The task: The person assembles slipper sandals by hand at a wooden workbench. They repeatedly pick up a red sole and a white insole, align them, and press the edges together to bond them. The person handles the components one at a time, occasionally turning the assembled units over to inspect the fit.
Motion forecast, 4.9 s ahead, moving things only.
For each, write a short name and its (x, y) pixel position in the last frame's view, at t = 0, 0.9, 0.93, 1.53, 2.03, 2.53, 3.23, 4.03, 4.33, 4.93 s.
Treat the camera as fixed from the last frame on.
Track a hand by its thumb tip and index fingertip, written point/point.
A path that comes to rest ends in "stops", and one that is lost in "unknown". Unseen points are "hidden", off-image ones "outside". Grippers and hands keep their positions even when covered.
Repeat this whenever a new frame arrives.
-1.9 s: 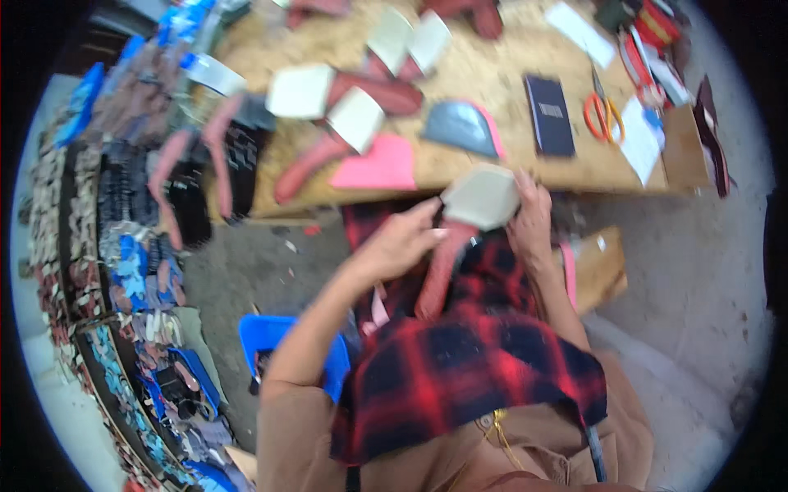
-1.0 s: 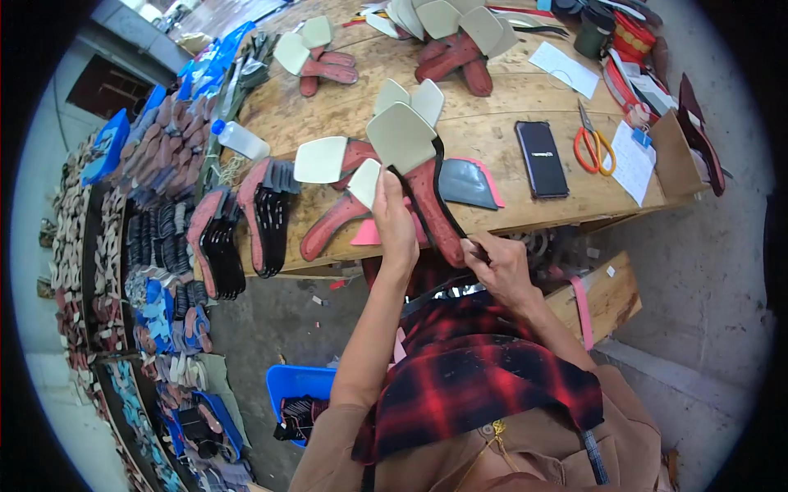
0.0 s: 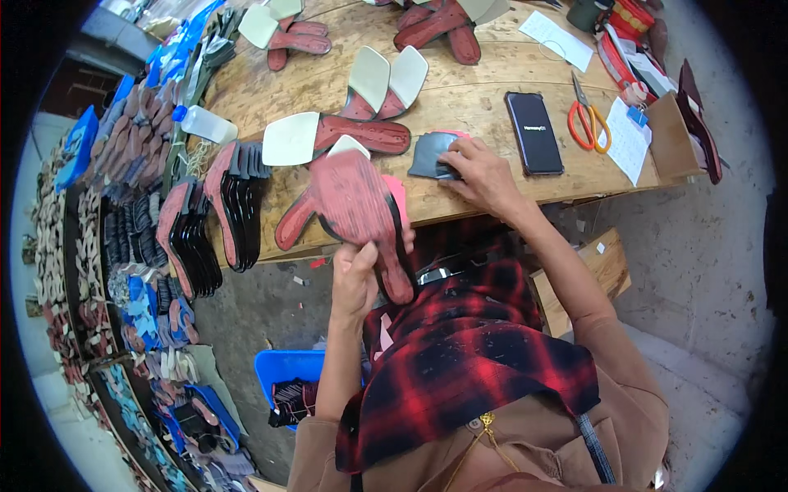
red sole with white pad and black trim: (367, 225) (433, 187) (433, 193) (423, 266) (434, 264) (431, 260) (434, 270) (430, 269) (432, 266) (439, 270)
dark grey leather toe piece: (433, 155) (453, 145) (451, 155) (443, 210) (431, 215) (439, 223) (442, 234) (443, 231) (446, 229) (456, 235)
small black thread snips: hidden hidden hidden (486, 216) (487, 217) (487, 219) (476, 225) (537, 160) (534, 166) (553, 164)
left hand: (366, 246)/(386, 223) (456, 185)/(457, 181) (454, 190)/(455, 186) (424, 282)/(419, 260) (435, 279)/(439, 264) (433, 269)/(436, 255) (405, 258)/(417, 251) (442, 306)/(412, 278) (441, 304)/(413, 275) (440, 309)/(417, 260)
right hand: (447, 180)/(448, 159) (482, 168)/(483, 155) (468, 194)/(469, 179) (465, 208)/(460, 225) (464, 212)/(462, 232) (465, 214)/(463, 235) (455, 228)/(461, 244) (531, 163)/(539, 141) (528, 168)/(533, 144) (545, 160)/(553, 140)

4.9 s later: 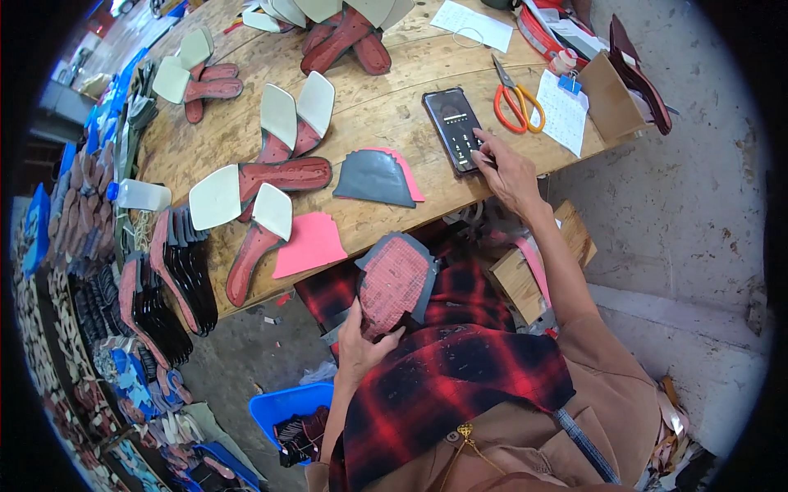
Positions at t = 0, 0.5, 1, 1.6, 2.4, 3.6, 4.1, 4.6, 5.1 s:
red sole with white pad and black trim: (389, 293) (364, 294) (332, 284) (184, 245) hidden hidden hidden hidden hidden
dark grey leather toe piece: (398, 256) (370, 252) (335, 243) (179, 204) hidden hidden hidden hidden hidden
long black edging strip: (425, 273) (425, 273) (425, 273) (425, 273) (352, 328) (355, 320) (308, 339) (311, 321) (312, 320)
small black thread snips: (485, 159) (474, 171) hidden hidden hidden hidden hidden (355, 280) (352, 309)
left hand: (400, 331)/(366, 288) (382, 329)/(342, 292) (359, 321)/(309, 291) (214, 277)/(160, 269) (309, 335)/(321, 342) (280, 351)/(287, 351) (299, 348)/(282, 322) (327, 332)/(342, 320) (350, 338)/(352, 325)
right hand: (476, 156)/(481, 133) (463, 173)/(465, 147) (479, 163)/(485, 141) (539, 124)/(525, 134) (399, 287)/(395, 272) (402, 296)/(407, 287) (323, 365)/(312, 342) (346, 294)/(352, 284) (338, 329)/(353, 326)

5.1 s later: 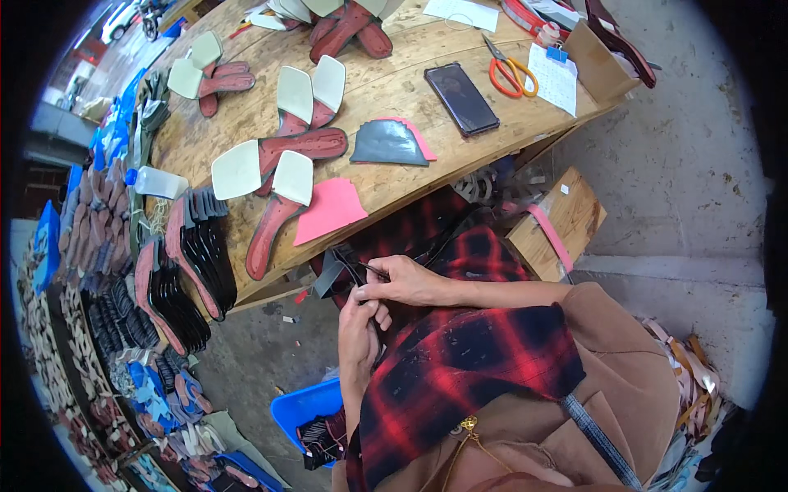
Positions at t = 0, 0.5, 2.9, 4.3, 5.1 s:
long black edging strip: (336, 271) (386, 253) (445, 261) (434, 229) (449, 236)
left hand: (374, 301)/(374, 288) (297, 335)/(298, 327) (244, 322)/(260, 320) (404, 208)/(396, 195) (441, 231)/(442, 223)
right hand: (361, 292)/(376, 290) (466, 194)/(463, 220) (572, 176)/(573, 168) (474, 124)/(469, 117) (451, 225)/(452, 220)

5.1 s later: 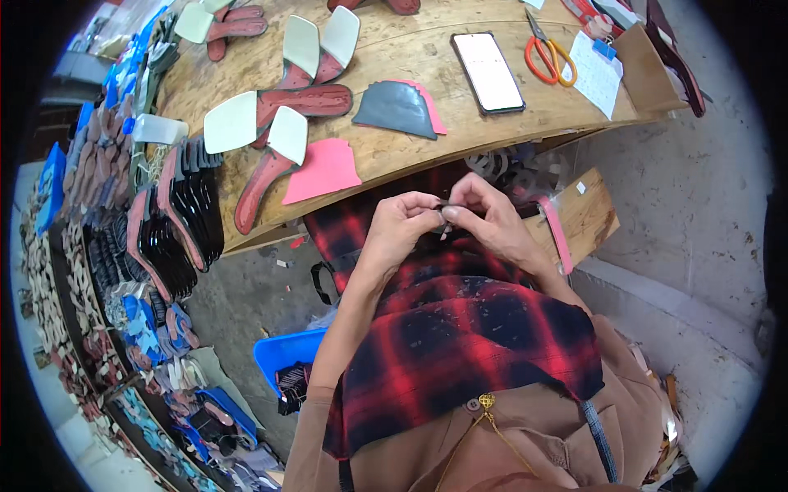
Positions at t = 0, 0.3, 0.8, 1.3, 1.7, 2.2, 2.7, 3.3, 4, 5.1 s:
red sole with white pad: (271, 166) (271, 166) (273, 164) (249, 170) (283, 192) (412, 190) (410, 185) (424, 227) (428, 205) (442, 242)
long black edging strip: (443, 228) (451, 243) (400, 239) (425, 229) (410, 241) (440, 175) (439, 187) (442, 208) (446, 235) (439, 208)
small black thread snips: hidden hidden hidden hidden (333, 162) (461, 137) (441, 143) (464, 153) (495, 169) (486, 176)
left hand: (440, 214)/(443, 205) (472, 226)/(476, 225) (285, 168)/(257, 147) (243, 179)/(218, 171) (283, 176)/(282, 168) (420, 173)/(418, 166) (422, 172)/(408, 166) (394, 260)/(390, 180) (425, 315)/(400, 229) (411, 294)/(418, 238)
right hand: (451, 210)/(454, 204) (510, 193)/(506, 190) (405, 181)/(401, 179) (350, 206)/(345, 187) (339, 168)/(338, 161) (437, 128)/(431, 134) (423, 144)/(423, 131) (457, 140)/(450, 136) (462, 161)/(454, 173) (477, 176)/(461, 187)

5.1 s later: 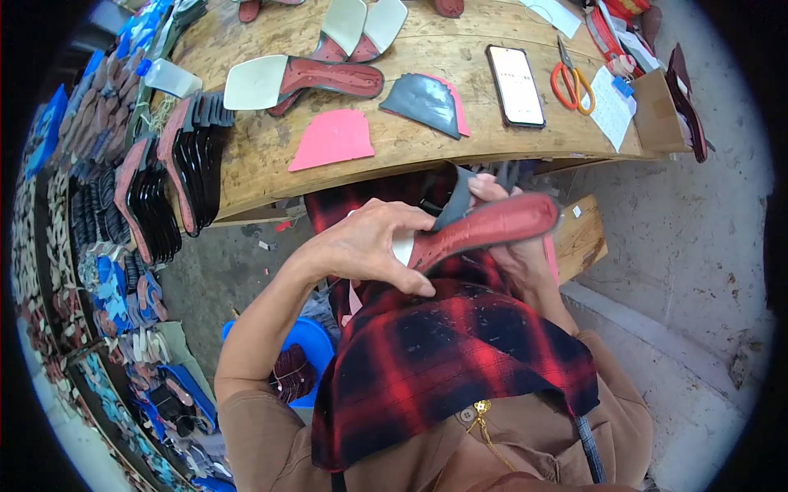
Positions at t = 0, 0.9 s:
red sole with white pad: (456, 236) (444, 222)
long black edging strip: (456, 203) (461, 186)
left hand: (418, 284)/(429, 230) (439, 274)/(442, 216)
right hand: (498, 177)/(480, 185) (485, 154)/(465, 172)

